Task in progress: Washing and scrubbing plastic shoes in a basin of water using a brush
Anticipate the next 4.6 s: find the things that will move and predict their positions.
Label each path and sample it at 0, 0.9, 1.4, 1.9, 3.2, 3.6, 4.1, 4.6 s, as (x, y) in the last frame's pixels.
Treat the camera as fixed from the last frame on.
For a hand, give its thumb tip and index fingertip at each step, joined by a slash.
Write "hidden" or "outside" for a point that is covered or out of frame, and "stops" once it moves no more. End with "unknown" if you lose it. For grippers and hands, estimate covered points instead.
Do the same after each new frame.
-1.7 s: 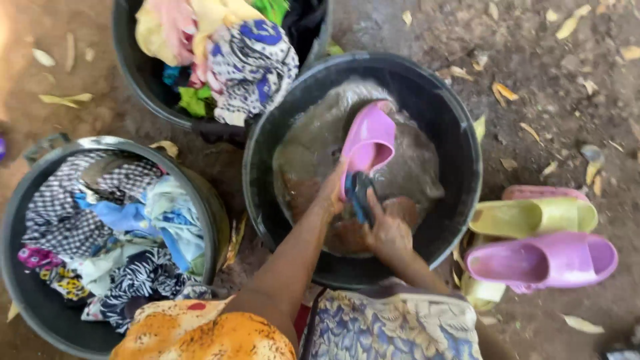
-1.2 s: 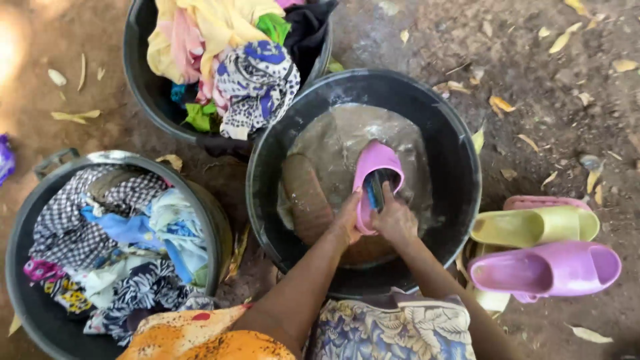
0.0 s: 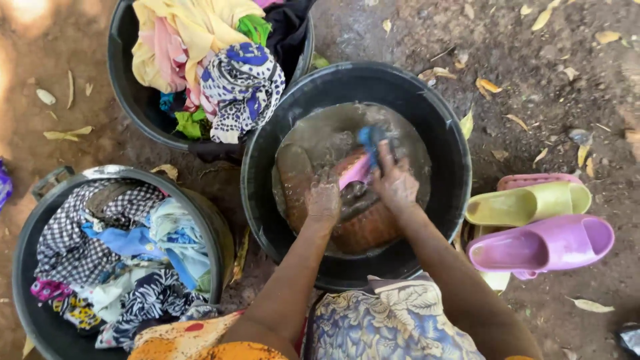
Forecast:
pink plastic slide sandal: (353, 174) (359, 170) (355, 180) (353, 179) (364, 166) (359, 165) (364, 185) (361, 180)
blue scrub brush: (372, 145) (384, 163) (374, 163) (387, 160) (342, 205) (339, 164) (368, 171) (405, 149)
left hand: (339, 191)/(338, 175) (342, 202)/(337, 196) (346, 213)/(345, 198) (338, 213)/(330, 191) (336, 188)/(339, 188) (333, 201)/(340, 201) (334, 202)/(342, 202) (329, 202)/(330, 197)
right hand: (373, 176)/(375, 149) (378, 182)/(393, 161) (377, 190)/(387, 163) (384, 183)/(395, 156) (353, 221)/(354, 193) (357, 190)/(356, 164) (383, 190)/(386, 164) (400, 171)/(411, 148)

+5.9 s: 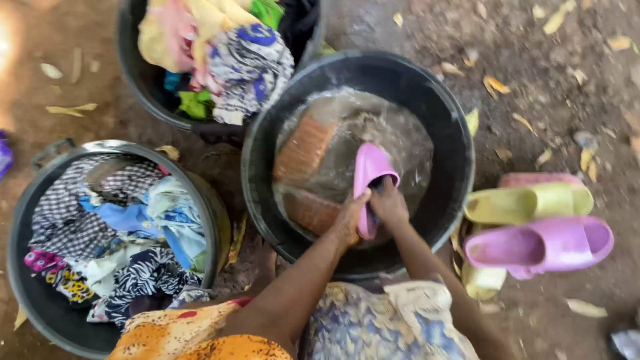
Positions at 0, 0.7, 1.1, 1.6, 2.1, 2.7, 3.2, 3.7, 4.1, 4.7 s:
pink plastic slide sandal: (372, 182) (386, 151) (361, 131) (389, 123) (368, 133) (389, 155) (399, 182) (394, 173) stops
blue scrub brush: (375, 190) (388, 172) (369, 152) (386, 173) (369, 192) (372, 209) (375, 224) (371, 211) hidden hidden
left hand: (364, 189)/(361, 187) (365, 180)/(370, 186) (348, 161)/(356, 162) (370, 174)/(361, 141) (352, 108)/(347, 106) (327, 117)/(346, 115) (347, 116)/(347, 112) (364, 119)/(348, 92) (360, 121)/(334, 95) (363, 119)/(339, 89)
right hand: (371, 194)/(380, 180) (379, 181)/(389, 164) (365, 172)/(380, 137) (386, 158)/(390, 147) (366, 198)/(371, 165) (371, 180)/(380, 188) (381, 215)/(390, 192) (392, 209)/(405, 183) (408, 209)/(417, 187) (407, 216)/(416, 193)

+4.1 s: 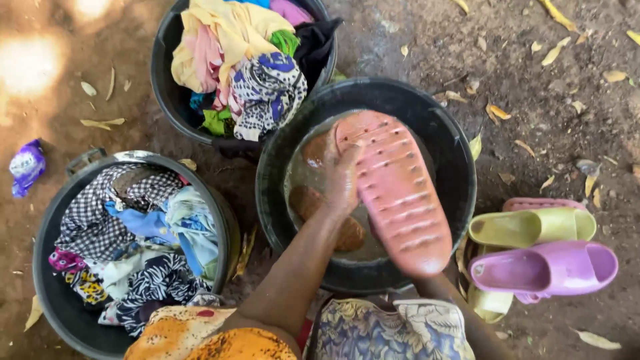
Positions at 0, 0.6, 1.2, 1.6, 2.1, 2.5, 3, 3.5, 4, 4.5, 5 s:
pink plastic slide sandal: (394, 190) (396, 190) (403, 198) (391, 189) (377, 200) (378, 207) (363, 206) (364, 207) (375, 204) (386, 211) (380, 163)
blue scrub brush: hidden hidden hidden (403, 231) (393, 236) (373, 225) (379, 224) (381, 221) (382, 233) (392, 224) (380, 204)
left hand: (369, 143)/(346, 120) (372, 141)/(351, 115) (386, 159)/(361, 137) (347, 167)/(342, 171) (347, 172)/(333, 175) (367, 177)/(360, 181) (351, 189)/(358, 194) (344, 208)/(368, 212) (369, 206)/(376, 212) (381, 211)/(377, 210) (360, 189)/(373, 189)
right hand: (413, 231)/(422, 210) (413, 239)/(421, 217) (385, 246)/(397, 223) (393, 231)/(410, 217) (391, 234)/(398, 230) (376, 242)/(386, 217) (386, 219)/(375, 228) (387, 216)/(380, 223) (369, 237)/(377, 222) (387, 234)/(394, 215) (378, 232)/(388, 197)

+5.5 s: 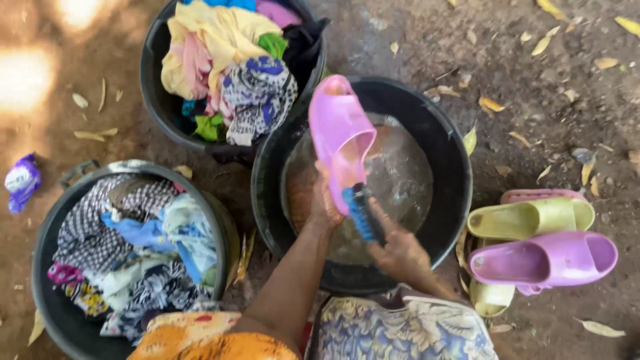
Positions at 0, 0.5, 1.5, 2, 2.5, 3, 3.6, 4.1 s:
pink plastic slide sandal: (341, 138) (375, 180) (350, 214) (338, 222) (346, 203) (355, 186) (358, 174) (347, 172)
blue scrub brush: (363, 213) (372, 219) (377, 180) (348, 189) (381, 175) (379, 178) (347, 180) (370, 176)
left hand: (325, 158)/(345, 151) (350, 169)/(370, 176) (342, 209)/(340, 210) (341, 199)/(335, 207) (341, 200)/(335, 193) (358, 202)/(332, 178) (339, 166)/(332, 168) (336, 161)/(341, 163)
right hand: (372, 241)/(373, 194) (373, 251)/(381, 208) (375, 203)/(379, 182) (359, 210)/(361, 182) (380, 195)/(385, 175) (375, 191)/(391, 175) (345, 198)/(358, 166) (361, 191)/(377, 167)

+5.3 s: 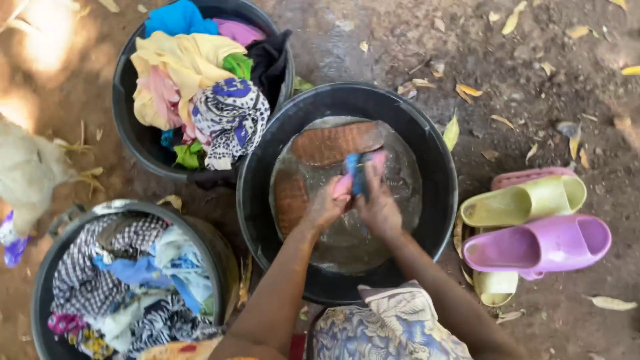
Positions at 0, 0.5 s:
blue scrub brush: (357, 174) (384, 165)
left hand: (341, 190)/(341, 181) (331, 199)/(340, 183)
right hand: (360, 200)/(370, 167) (379, 189)/(391, 159)

